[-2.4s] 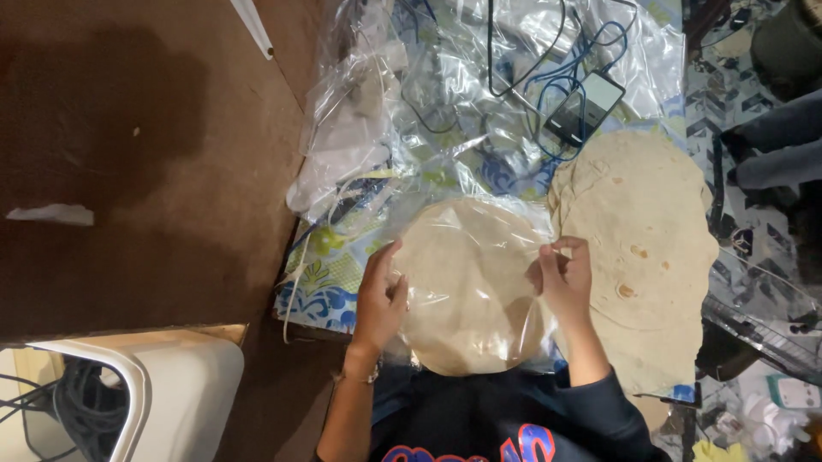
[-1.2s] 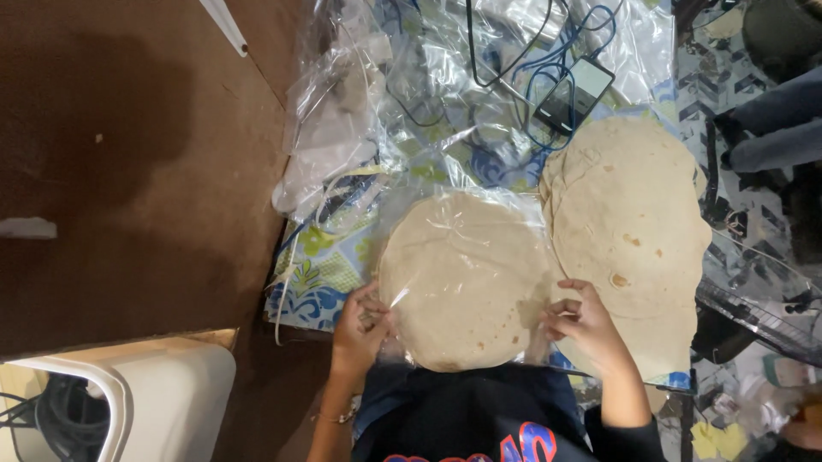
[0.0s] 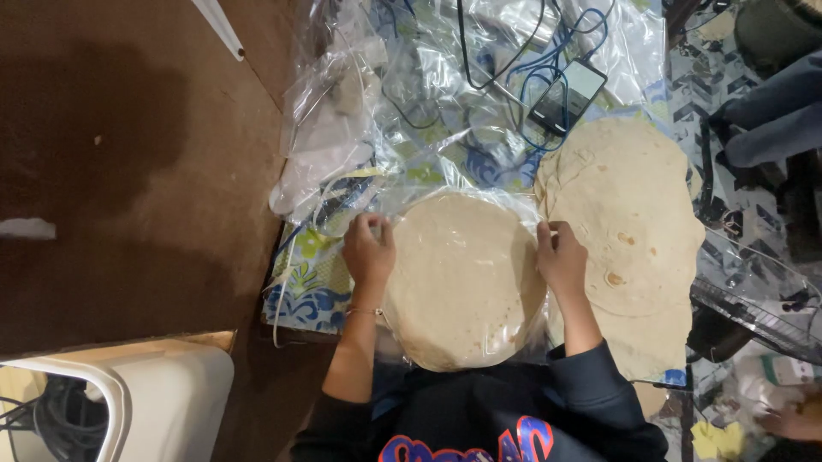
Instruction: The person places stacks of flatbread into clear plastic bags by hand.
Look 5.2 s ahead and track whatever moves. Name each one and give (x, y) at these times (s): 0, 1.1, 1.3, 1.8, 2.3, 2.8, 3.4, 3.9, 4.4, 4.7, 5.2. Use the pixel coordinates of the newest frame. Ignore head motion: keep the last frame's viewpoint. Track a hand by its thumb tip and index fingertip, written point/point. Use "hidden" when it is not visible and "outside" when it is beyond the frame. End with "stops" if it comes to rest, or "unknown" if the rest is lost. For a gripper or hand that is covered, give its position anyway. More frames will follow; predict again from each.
round flatbread with brown spots: (622, 239) (622, 239) (622, 239) (622, 239) (622, 239) (626, 241) (756, 354) (540, 339) (541, 318) (462, 227) (461, 253)
left hand: (385, 223)/(377, 222) (390, 337)/(379, 321) (389, 341)/(372, 317) (464, 271)/(456, 243) (374, 265)/(369, 245) (362, 262)/(359, 247) (411, 286)/(397, 254) (512, 384)/(520, 299) (436, 310)/(451, 294) (400, 288)/(422, 270) (403, 304)/(419, 281)
right hand: (541, 226)/(546, 228) (555, 326)/(557, 314) (551, 326)/(555, 314) (479, 255)/(483, 229) (550, 229)/(563, 216) (602, 224)/(610, 217) (780, 372)/(773, 361) (563, 321)/(560, 309) (610, 284)/(580, 257) (557, 282)/(531, 279) (547, 307)/(535, 291)

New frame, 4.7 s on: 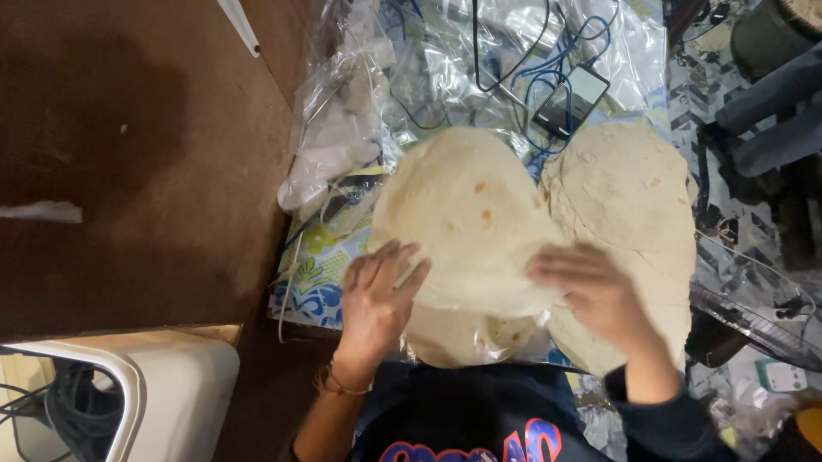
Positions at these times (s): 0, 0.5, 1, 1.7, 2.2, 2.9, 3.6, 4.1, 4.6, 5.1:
round flatbread with brown spots: (465, 225) (463, 251) (469, 282) stops
clear plastic sheet: hidden hidden hidden (462, 137) (472, 251) (470, 267) (473, 272) (464, 261) stops
left hand: (403, 283)/(425, 266) (405, 300)/(422, 278) (388, 315)/(397, 295) (357, 271)/(353, 256) (380, 263)/(374, 243) (411, 262)/(404, 250) (406, 264)/(403, 250) (382, 230)/(395, 242) (397, 252)/(396, 249) (393, 253)/(392, 244)
right hand: (559, 280)/(532, 276) (549, 306)/(536, 289) (539, 323)/(529, 304) (488, 151)/(487, 147) (524, 268)/(521, 260) (554, 248)/(564, 239) (556, 285)/(557, 266) (559, 284)/(570, 285) (557, 264)/(548, 256) (565, 276)/(559, 272)

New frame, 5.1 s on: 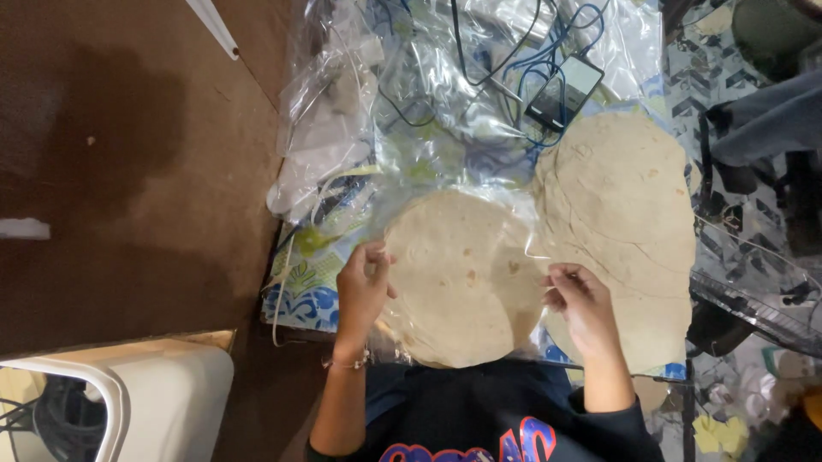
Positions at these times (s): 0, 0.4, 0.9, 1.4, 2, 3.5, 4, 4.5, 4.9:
pale round flatbread: (615, 180) (615, 180) (615, 180) (615, 180) (615, 180) hidden (534, 397) (476, 237) (455, 279)
left hand: (385, 256)/(384, 247) (383, 287)/(374, 276) (389, 338)/(382, 321) (386, 344)/(372, 321) (446, 252)/(435, 226) (348, 254)/(353, 245) (465, 381)/(482, 314) (403, 270)/(414, 262) (401, 332)/(409, 318)
right hand: (560, 275)/(554, 271) (546, 298)/(543, 296) (540, 328)/(537, 316) (540, 340)/(542, 332) (459, 242)/(466, 213) unknown

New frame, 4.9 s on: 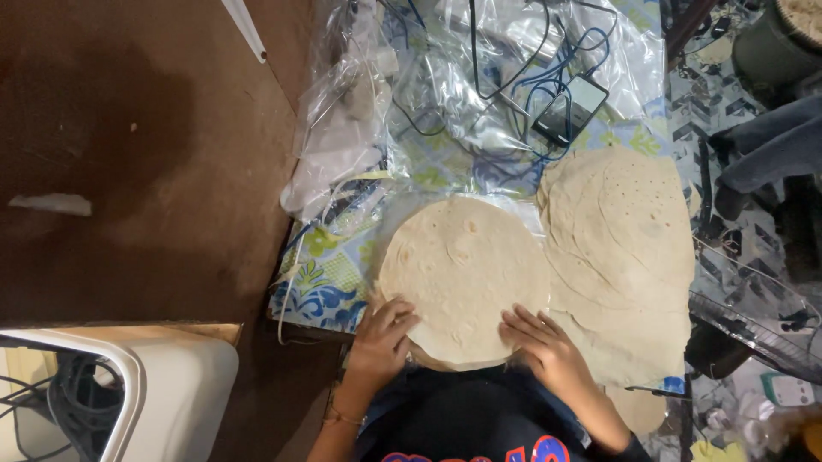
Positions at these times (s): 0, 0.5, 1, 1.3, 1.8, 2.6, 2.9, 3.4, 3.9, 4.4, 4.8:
clear plastic sheet: hidden hidden hidden hidden hidden hidden hidden hidden hidden (490, 175) (450, 239)
bunch of clear plastic sheets: hidden hidden hidden hidden hidden hidden hidden hidden (450, 140) (494, 163) (442, 212)
left hand: (406, 332)/(415, 319) (409, 334)/(416, 322) (414, 279)/(371, 263) (416, 278)/(371, 254) (420, 281)/(383, 252) (414, 267)/(395, 244) (413, 260)/(385, 234) (408, 266)/(356, 232) (377, 300)/(360, 281) (368, 294)/(356, 280) (469, 314)/(461, 284)
right hand: (519, 345)/(502, 324) (524, 346)/(516, 337) (519, 286)/(531, 274) (519, 286)/(529, 280) (517, 286)/(532, 273) (513, 280)/(514, 269) (514, 272)/(514, 256) (511, 268)/(541, 236) (491, 167)/(489, 156) (555, 149)/(554, 150) (475, 310)/(482, 271)

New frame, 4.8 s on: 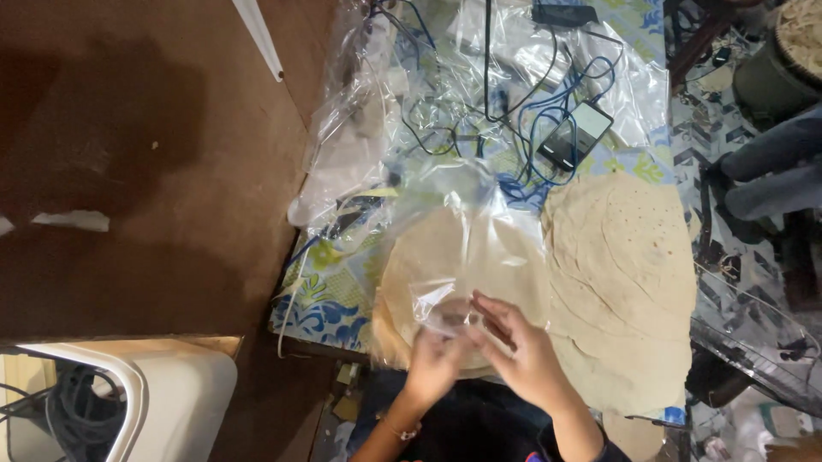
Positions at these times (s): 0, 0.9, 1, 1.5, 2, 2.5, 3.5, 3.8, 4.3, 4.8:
clear plastic sheet: (460, 263) (460, 283) (462, 283) (459, 289) (447, 288) (458, 294) (457, 292) (451, 287) (464, 281) (466, 287)
bunch of clear plastic sheets: (460, 244) (640, 253) (652, 253) (649, 247) (488, 291) (700, 222) (456, 92) (450, 79) stops
left hand: (476, 341)/(468, 309) (401, 323)/(408, 322) (403, 323)/(410, 320) (420, 351)/(409, 350) (434, 349)/(425, 354) (406, 340)/(400, 344) (416, 351)/(405, 338) (388, 313)/(380, 302) (393, 265)/(389, 255) (398, 337)/(381, 309)
right hand: (483, 337)/(491, 298) (647, 310)/(661, 303) (655, 306)/(664, 306) (610, 342)/(612, 326) (510, 298)/(507, 294) (742, 246)/(713, 230) (483, 180)/(474, 155) (489, 226)/(498, 212) (536, 205)/(542, 204) (543, 317)/(559, 283)

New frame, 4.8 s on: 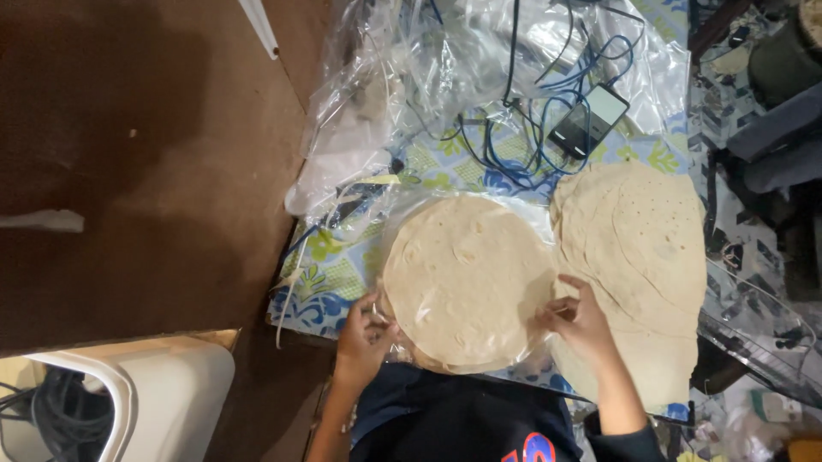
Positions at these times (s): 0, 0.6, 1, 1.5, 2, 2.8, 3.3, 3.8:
round flatbread with pinholes: (643, 234) (643, 234) (643, 234) (643, 234) (643, 234) (639, 243) (799, 378) (614, 436)
left hand: (397, 328)/(380, 299) (399, 345)/(381, 323) (460, 282)/(450, 258) (373, 271)/(369, 251) (371, 272)/(367, 260) (367, 273)/(363, 260) (355, 268)/(352, 258) (536, 445)/(533, 373)
right hand: (544, 311)/(561, 277) (542, 345)/(566, 316) (495, 267)/(514, 239) (534, 249)/(568, 229) (594, 251)/(617, 242) (661, 237)/(664, 232) (783, 313)/(784, 306) (753, 422)/(746, 398)

